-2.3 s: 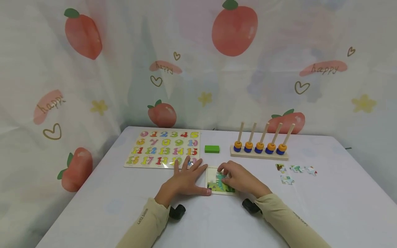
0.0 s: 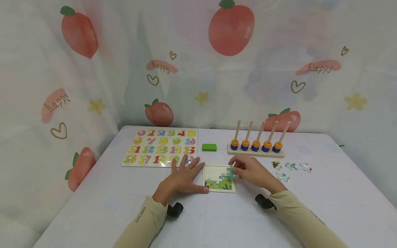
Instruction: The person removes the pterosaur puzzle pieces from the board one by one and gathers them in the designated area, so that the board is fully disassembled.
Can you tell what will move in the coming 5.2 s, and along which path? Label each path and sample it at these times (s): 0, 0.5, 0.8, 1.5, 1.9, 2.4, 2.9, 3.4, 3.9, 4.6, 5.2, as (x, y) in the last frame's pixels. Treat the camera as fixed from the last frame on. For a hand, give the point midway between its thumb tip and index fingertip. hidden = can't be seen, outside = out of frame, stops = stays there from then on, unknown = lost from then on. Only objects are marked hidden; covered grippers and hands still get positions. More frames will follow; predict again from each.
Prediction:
teal pterosaur body puzzle piece: (231, 173) (254, 171) (271, 169) (304, 176) (308, 183) (299, 180) (297, 178) hidden hidden (297, 179) (297, 179)
right hand: (237, 167) (260, 166) (277, 164) (311, 171) (316, 177) (306, 174) (306, 176) (291, 168) (265, 166) (236, 170) (232, 174)

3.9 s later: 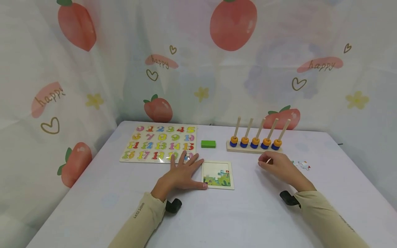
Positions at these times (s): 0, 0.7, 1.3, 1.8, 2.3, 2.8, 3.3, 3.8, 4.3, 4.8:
teal and green puzzle piece with red spot: (225, 174) (225, 174) (225, 174) (223, 175) (223, 173) (225, 171) (224, 172) (224, 172) (224, 169) (239, 167)
right hand: (264, 163) (236, 167) (231, 171) (231, 173) (231, 172) (232, 171) (231, 173) (230, 174) (230, 171) (246, 167)

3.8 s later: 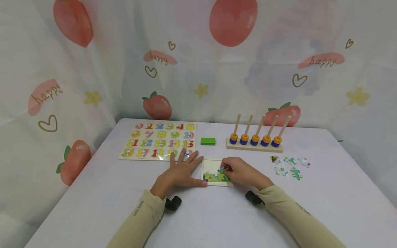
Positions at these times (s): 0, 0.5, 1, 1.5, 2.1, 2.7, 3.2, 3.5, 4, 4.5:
teal and green puzzle piece with red spot: (223, 169) (224, 167) (239, 165) (265, 161) (298, 165) (313, 173) (312, 176) hidden hidden hidden
right hand: (230, 172) (230, 169) (246, 165) (271, 159) (303, 159) (323, 168) (323, 172) unknown

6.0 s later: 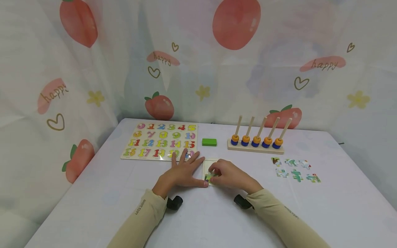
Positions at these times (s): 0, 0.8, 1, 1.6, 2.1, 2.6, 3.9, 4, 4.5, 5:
green corner puzzle piece with dark patch: (209, 178) (211, 177) (213, 177) (231, 177) (248, 178) (271, 181) (287, 192) stops
right hand: (217, 176) (218, 171) (220, 171) (238, 170) (254, 172) (277, 175) (293, 185) (292, 185) (272, 178) (246, 174)

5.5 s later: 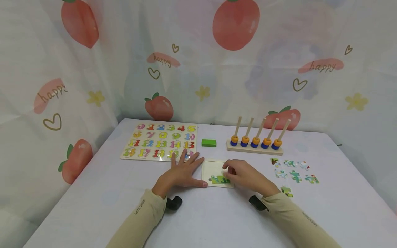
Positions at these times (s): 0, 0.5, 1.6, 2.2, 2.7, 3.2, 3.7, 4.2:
light green grass edge puzzle piece: (216, 180) (216, 180) (216, 178) (236, 175) (262, 178) (290, 180) (305, 192) (304, 193)
right hand: (230, 172) (223, 177) (225, 174) (245, 171) (270, 174) (297, 177) (313, 187) (310, 187)

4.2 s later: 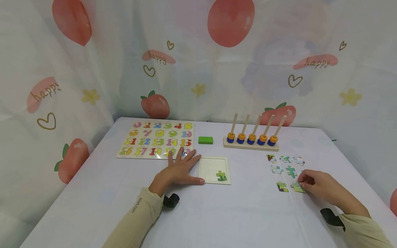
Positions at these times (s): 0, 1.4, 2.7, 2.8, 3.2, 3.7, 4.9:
green corner puzzle piece with leaves: (221, 176) (221, 176) (221, 176) (221, 176) (222, 176) (222, 176) (259, 175)
right hand: (306, 183) (275, 172) (226, 175) (226, 175) (227, 177) (228, 172) (265, 170)

